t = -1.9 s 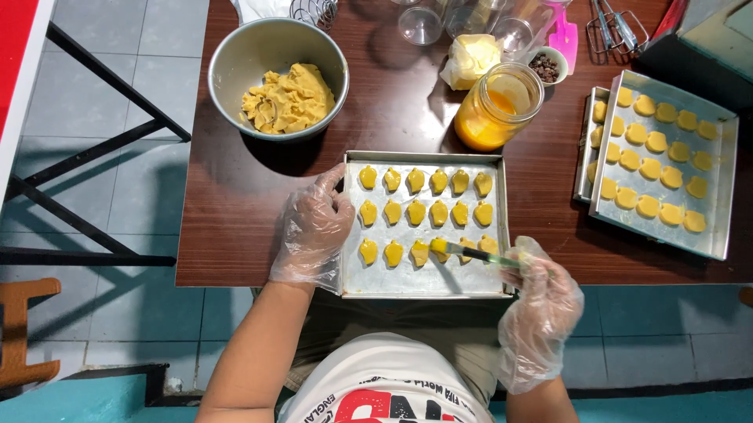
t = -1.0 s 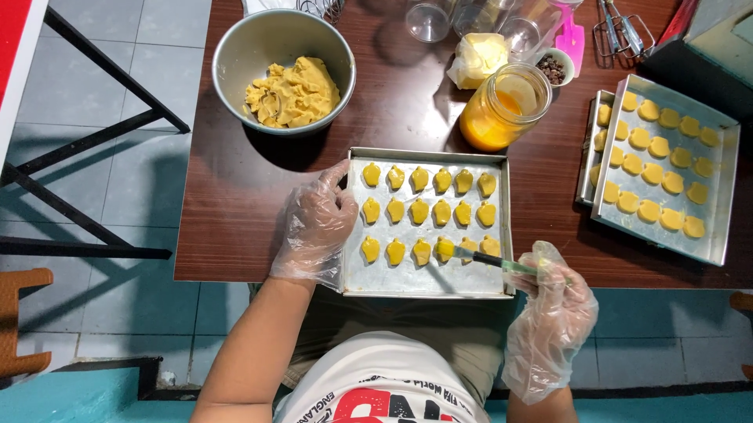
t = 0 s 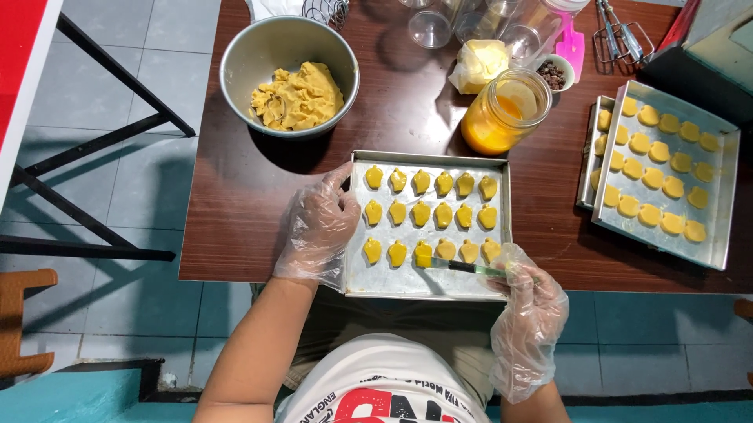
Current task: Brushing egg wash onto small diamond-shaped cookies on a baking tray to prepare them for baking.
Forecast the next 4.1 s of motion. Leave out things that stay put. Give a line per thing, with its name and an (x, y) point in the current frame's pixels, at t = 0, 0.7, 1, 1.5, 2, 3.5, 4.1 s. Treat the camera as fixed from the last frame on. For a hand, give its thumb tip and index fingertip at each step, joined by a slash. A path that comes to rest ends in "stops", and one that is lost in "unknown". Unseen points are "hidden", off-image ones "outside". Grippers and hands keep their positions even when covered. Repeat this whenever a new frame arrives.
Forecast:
green-handled pastry brush: (468, 268) (481, 267) (483, 270) (484, 251) (492, 250) (490, 251) (486, 252)
right hand: (518, 269)/(512, 266) (532, 269)/(527, 260) (537, 269)/(530, 258) (538, 249)/(535, 244) (541, 249)/(541, 246) (544, 252)/(546, 246) (538, 253)/(536, 250)

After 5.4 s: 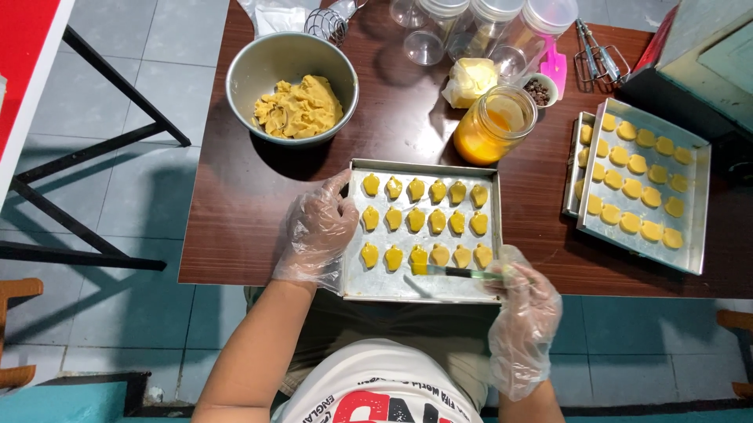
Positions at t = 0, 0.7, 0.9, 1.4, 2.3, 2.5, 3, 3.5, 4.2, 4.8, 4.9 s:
green-handled pastry brush: (466, 273) (584, 142) (532, 112) (528, 110) (543, 118) (535, 129) (555, 244) (496, 267) (515, 267) (503, 269) (509, 272)
right hand: (512, 271)/(506, 267) (644, 143)/(640, 139) (565, 103)/(562, 94) (532, 94)/(530, 90) (575, 135)/(554, 129) (562, 127)/(556, 127) (612, 249)/(580, 238) (540, 265)/(520, 262) (558, 269)/(539, 259) (533, 265)/(518, 260) (550, 272)/(533, 263)

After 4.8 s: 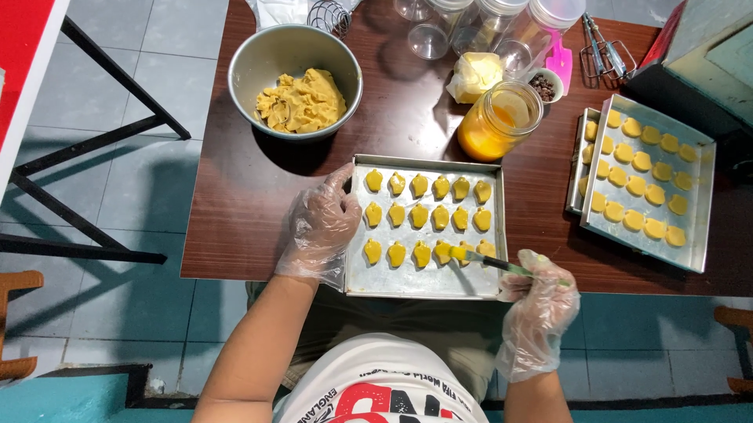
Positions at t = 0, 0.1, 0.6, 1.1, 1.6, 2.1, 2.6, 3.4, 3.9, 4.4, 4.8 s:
green-handled pastry brush: (507, 266) (513, 268) (496, 269) (489, 274) (493, 279) (507, 269) (490, 256) (496, 257) (527, 259) (510, 261) (514, 261)
right hand: (538, 262)/(522, 256) (554, 269)/(537, 260) (535, 268)/(518, 259) (532, 273)/(519, 271) (534, 280)/(521, 283) (546, 272)/(530, 261) (525, 259)/(521, 262) (531, 258)/(521, 252) (566, 265)/(552, 252) (537, 253)/(527, 264) (550, 260)/(537, 255)

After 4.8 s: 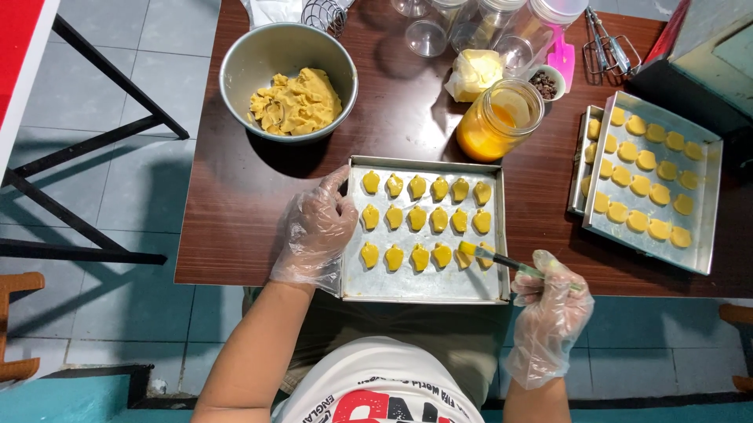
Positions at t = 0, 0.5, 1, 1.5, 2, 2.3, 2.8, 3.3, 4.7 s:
green-handled pastry brush: (514, 264) (536, 267) (521, 269) (514, 270) (514, 272) (532, 275) (530, 279) (527, 277) (544, 270)
right hand: (550, 264)/(537, 259) (573, 274)/(559, 262) (559, 269)/(546, 260) (549, 266)/(537, 261) (554, 269)/(539, 264) (575, 278)/(554, 268) (576, 284)/(555, 271) (570, 279)/(550, 270) (575, 263)/(564, 268)

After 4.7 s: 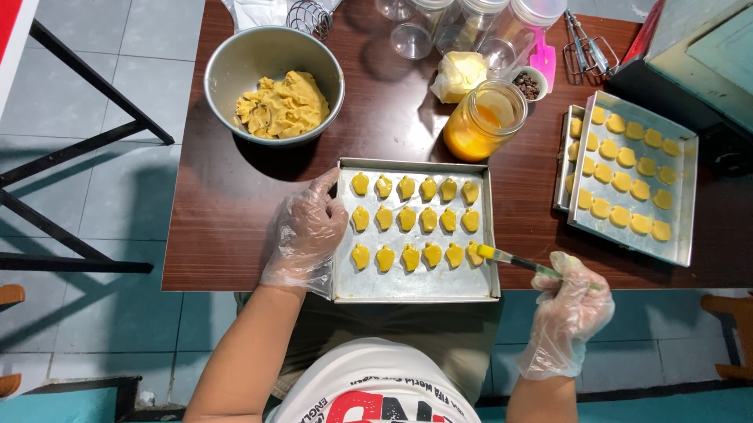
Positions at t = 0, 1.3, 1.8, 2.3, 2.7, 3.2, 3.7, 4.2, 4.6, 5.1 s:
green-handled pastry brush: (533, 266) (541, 268) (524, 282) (527, 274) (536, 286) (530, 294) (534, 289) (536, 291) (523, 274) (595, 224)
right hand: (562, 258)/(552, 263) (582, 275)/(562, 267) (557, 295)/(544, 293) (562, 288)/(565, 286) (583, 289)/(555, 293) (572, 316)/(566, 305) (566, 307)/(564, 307) (571, 311)/(562, 308) (553, 289)/(546, 285) (654, 249)/(652, 252)

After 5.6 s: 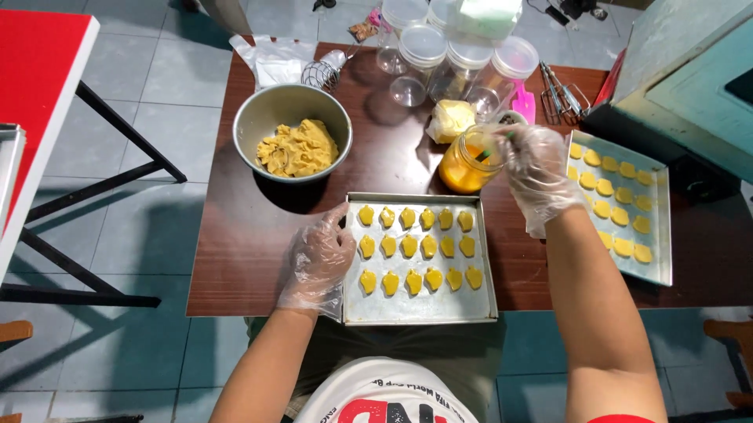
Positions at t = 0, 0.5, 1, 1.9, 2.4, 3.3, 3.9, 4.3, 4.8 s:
green-handled pastry brush: (491, 150) (510, 146) (505, 161) (501, 159) (495, 163) (411, 205) (421, 208) (401, 207) (414, 208)
right hand: (503, 137)/(494, 131) (513, 145)/(517, 137) (514, 167)/(509, 158) (504, 182)/(495, 180) (500, 187)/(490, 182) (437, 199)/(437, 191) (440, 199)/(442, 197) (419, 199)/(422, 193) (436, 200)/(439, 195)

